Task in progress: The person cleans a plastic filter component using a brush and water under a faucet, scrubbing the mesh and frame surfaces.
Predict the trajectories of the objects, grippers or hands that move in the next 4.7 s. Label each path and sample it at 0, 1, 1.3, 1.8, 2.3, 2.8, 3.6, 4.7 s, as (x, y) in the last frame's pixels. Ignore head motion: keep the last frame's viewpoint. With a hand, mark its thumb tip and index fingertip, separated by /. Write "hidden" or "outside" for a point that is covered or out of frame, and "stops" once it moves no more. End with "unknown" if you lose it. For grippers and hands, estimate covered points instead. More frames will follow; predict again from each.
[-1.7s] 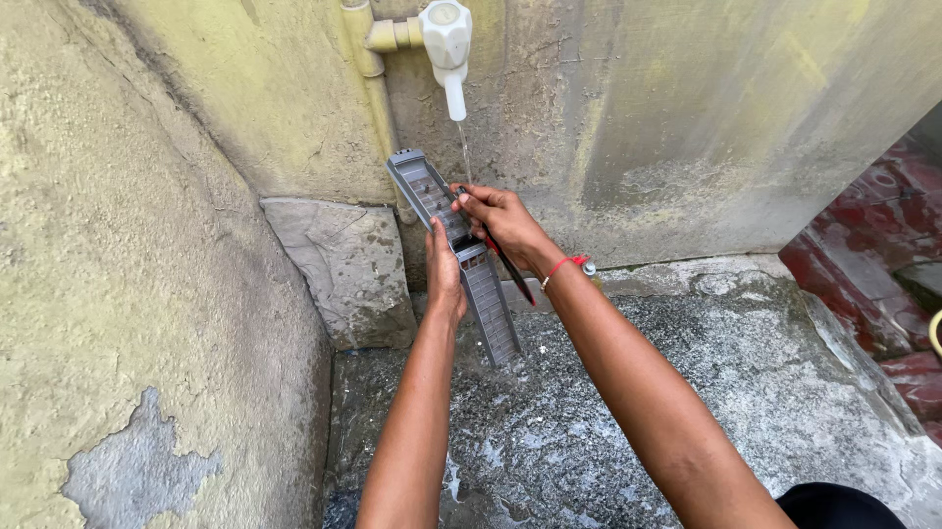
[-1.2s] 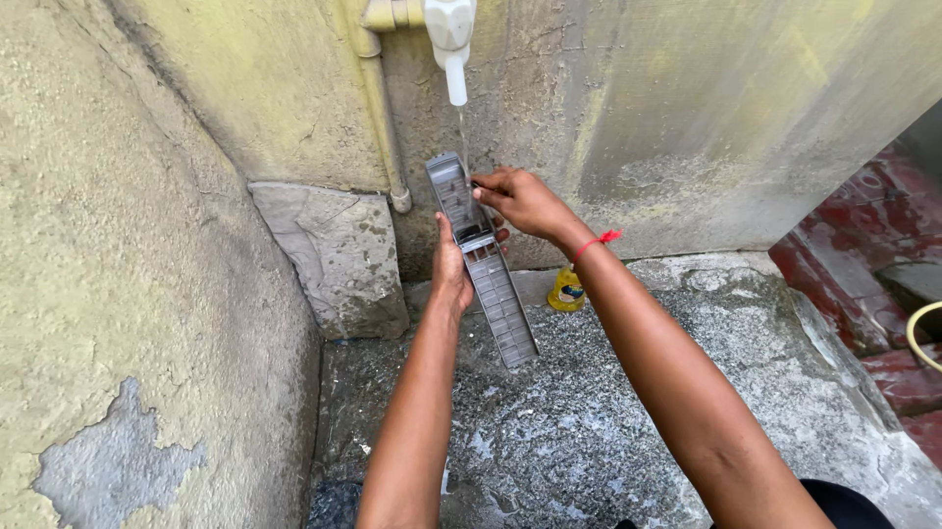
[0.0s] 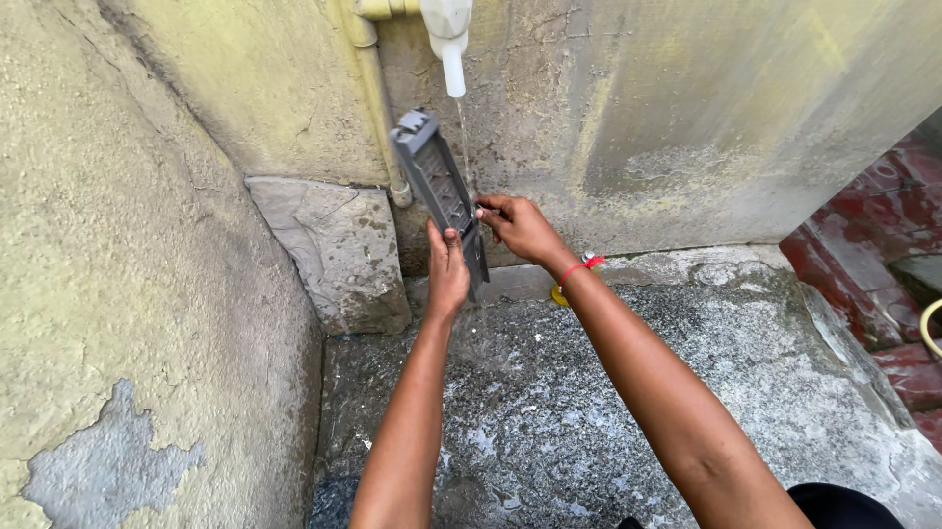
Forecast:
gray hinged plastic mesh filter: (461, 225) (462, 239) (501, 266) (471, 233) (474, 242) (462, 232) (464, 237) (420, 217)
red and black toothbrush: hidden hidden (575, 281) (530, 269) (533, 268) (539, 291) (529, 277) (526, 326)
left hand: (450, 227)/(439, 208) (419, 235)/(433, 219) (438, 228)/(475, 232) (442, 197)/(473, 212) (445, 228)/(464, 227) (449, 233)/(459, 231) (439, 254)/(436, 229) (398, 212)/(435, 203)
right hand: (478, 216)/(476, 202) (507, 248)/(504, 249) (504, 240)/(504, 252) (481, 210)/(481, 217) (481, 227)/(483, 222) (489, 253)/(488, 243) (502, 216)/(496, 211) (486, 249)/(499, 284)

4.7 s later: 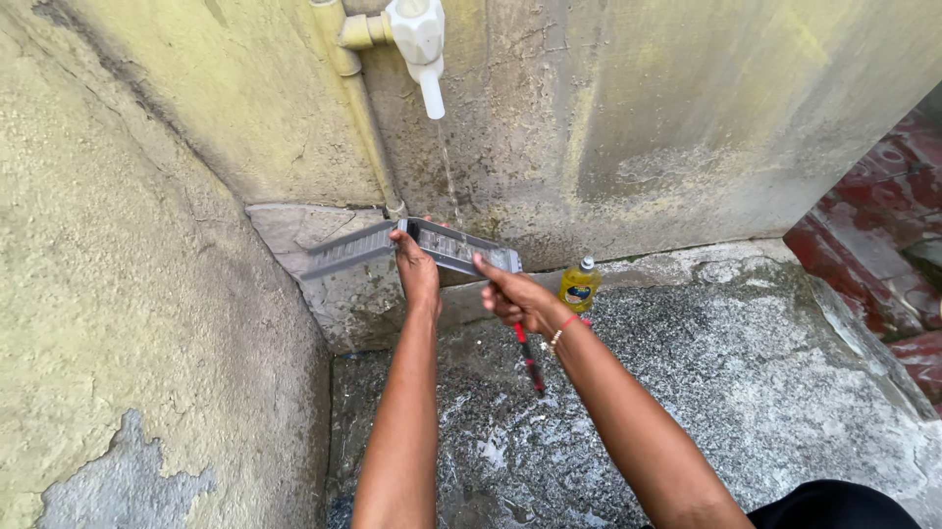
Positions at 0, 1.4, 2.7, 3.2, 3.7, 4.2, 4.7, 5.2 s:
gray hinged plastic mesh filter: (411, 234) (443, 222) (413, 238) (426, 250) (406, 203) (405, 162) (398, 154) (404, 167)
red and black toothbrush: (521, 335) (530, 300) (483, 282) hidden hidden hidden (432, 141) (436, 156)
left hand: (389, 231)/(426, 219) (446, 216)/(469, 246) (429, 237)/(441, 239) (441, 253)/(456, 249) (441, 213)/(434, 192) (432, 185)/(440, 181) (428, 170)/(439, 159) (435, 183)/(444, 174)
right hand: (478, 262)/(493, 296) (493, 236)/(497, 239) (463, 226)/(452, 231) (463, 239)/(454, 229) (434, 199)/(427, 187) (433, 149)/(427, 136) (478, 121)/(481, 97) (416, 45)/outside

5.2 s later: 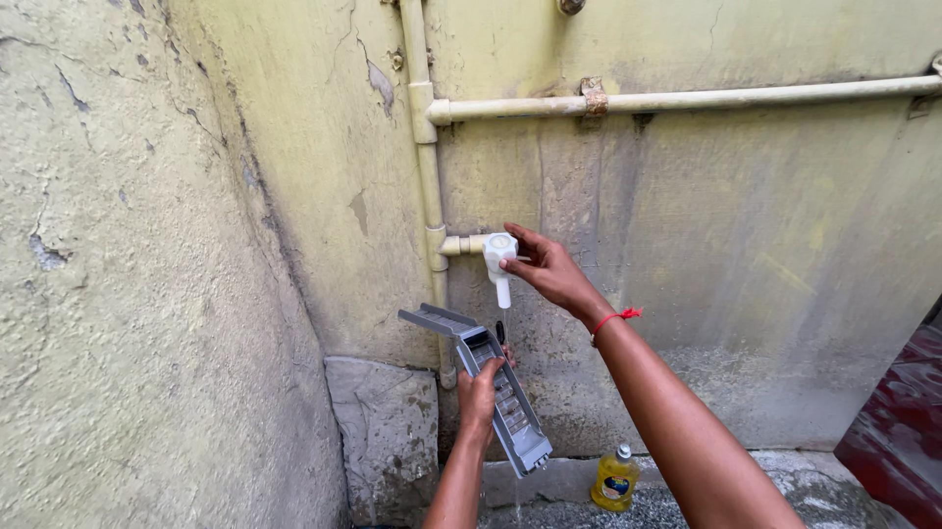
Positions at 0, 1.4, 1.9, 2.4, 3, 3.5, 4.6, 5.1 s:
gray hinged plastic mesh filter: (475, 342) (483, 350) (479, 374) (490, 380) (496, 384) (515, 384) (491, 375) (500, 374)
red and black toothbrush: (502, 336) (506, 343) (506, 370) (536, 418) (556, 409) (544, 418) (536, 414) (534, 407)
left hand: (499, 358)/(506, 351) (504, 368)/(512, 360) (476, 388)/(509, 382) (475, 392)/(520, 387) (472, 392)/(517, 382) (489, 390)/(535, 385) (466, 385)/(518, 368) (472, 386)/(523, 371)
right hand: (503, 264)/(506, 224) (489, 265)/(517, 247) (530, 342)/(535, 344) (536, 405)/(526, 418) (561, 422)/(563, 409) (562, 446)/(541, 410) (558, 452)/(538, 411) (555, 445)/(537, 405)

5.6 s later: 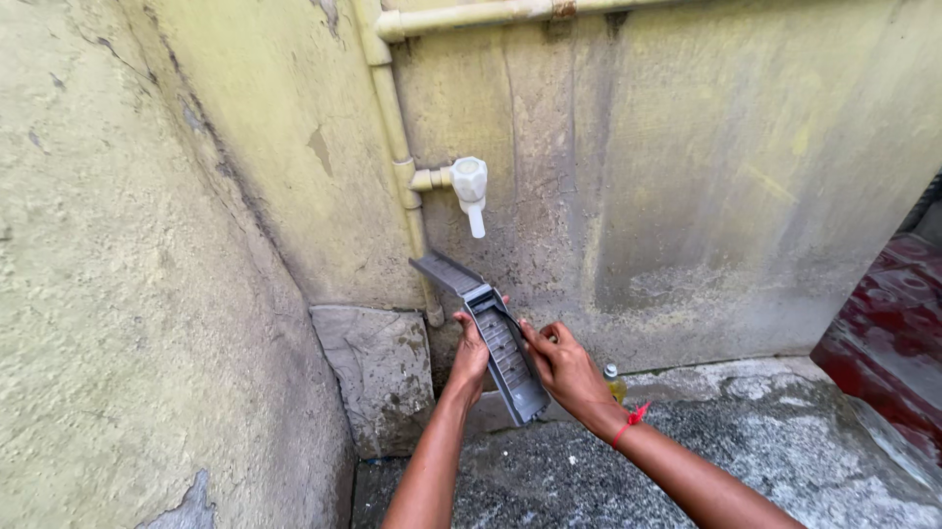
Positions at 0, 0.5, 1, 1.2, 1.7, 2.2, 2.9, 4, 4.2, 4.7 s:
gray hinged plastic mesh filter: (481, 303) (484, 316) (497, 317) (494, 312) (494, 300) (499, 298) (497, 297) (490, 290) stops
red and black toothbrush: (520, 326) (517, 326) (532, 311) (521, 328) (526, 312) (535, 312) (526, 312) stops
left hand: (459, 309)/(503, 297) (446, 316)/(506, 305) (465, 305)/(519, 323) (462, 305)/(517, 320) (477, 297)/(502, 302) (489, 302)/(468, 293) (494, 310)/(485, 286) (478, 299)/(476, 280) stops
right hand: (528, 349)/(520, 321) (533, 351)/(513, 321) (553, 337)/(530, 307) (547, 352)/(521, 324) (545, 344)/(526, 310) (546, 338)/(534, 304) (537, 344)/(525, 308) stops

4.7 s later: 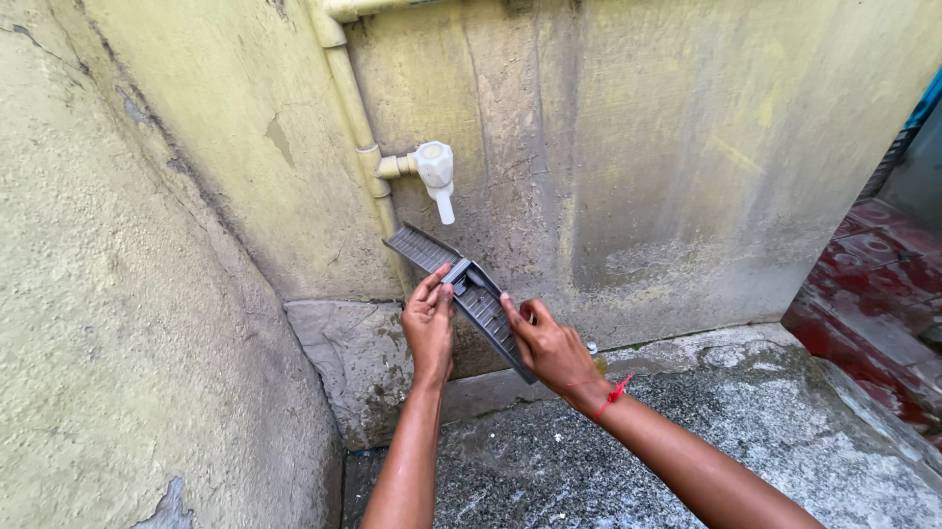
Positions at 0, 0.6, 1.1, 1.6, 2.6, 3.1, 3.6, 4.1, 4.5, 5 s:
gray hinged plastic mesh filter: (462, 276) (466, 278) (464, 282) (461, 279) (462, 282) (457, 280) (452, 278) (449, 278) (439, 277) (450, 280)
red and black toothbrush: (500, 300) (492, 318) (510, 306) (502, 308) (494, 322) (490, 326) (487, 325) (493, 321) (508, 315) (502, 306)
left hand: (449, 286)/(446, 267) (449, 283)/(448, 267) (458, 292)/(448, 273) (448, 288)/(444, 272) (447, 288)/(442, 271) (445, 287)/(439, 271) (440, 287)/(437, 271) (438, 288)/(432, 271) (426, 286)/(420, 270) (439, 288)/(431, 272)
right hand: (516, 331)/(499, 292) (513, 348)/(491, 315) (523, 329)/(507, 300) (517, 334)/(500, 308) (515, 352)/(492, 321) (514, 355)/(489, 322) (512, 355)/(486, 322) (516, 349)/(494, 318) (526, 342)/(505, 310) (520, 332)/(499, 304)

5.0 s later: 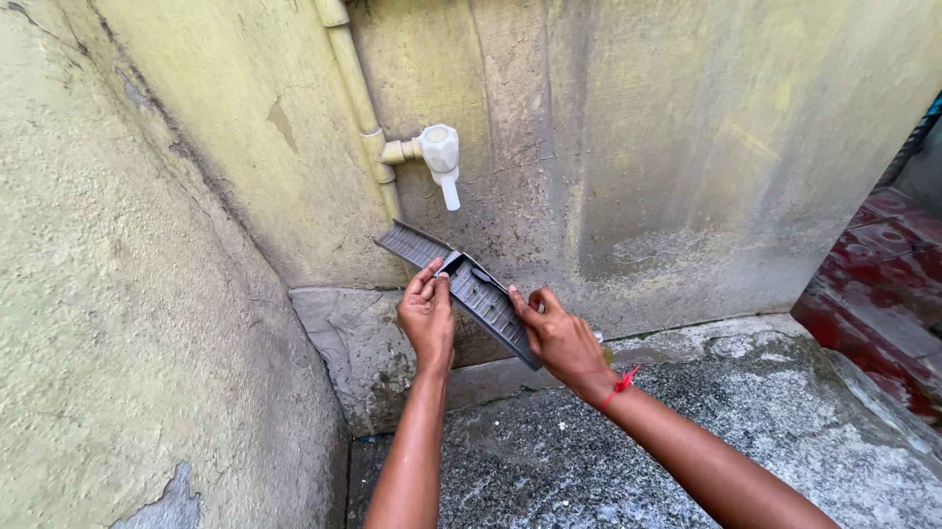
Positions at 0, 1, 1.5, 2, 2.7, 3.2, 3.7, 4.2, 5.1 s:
red and black toothbrush: (508, 292) (505, 295) (498, 304) (498, 308) (493, 319) (495, 317) (502, 310) (498, 309) (508, 301)
right hand: (526, 319)/(505, 290) (522, 323)/(499, 288) (523, 332)/(501, 302) (525, 332)/(499, 307) (516, 344)/(493, 317) (523, 342)/(494, 318) (527, 336)/(504, 307) (507, 338)/(497, 307) (531, 330)/(511, 297)

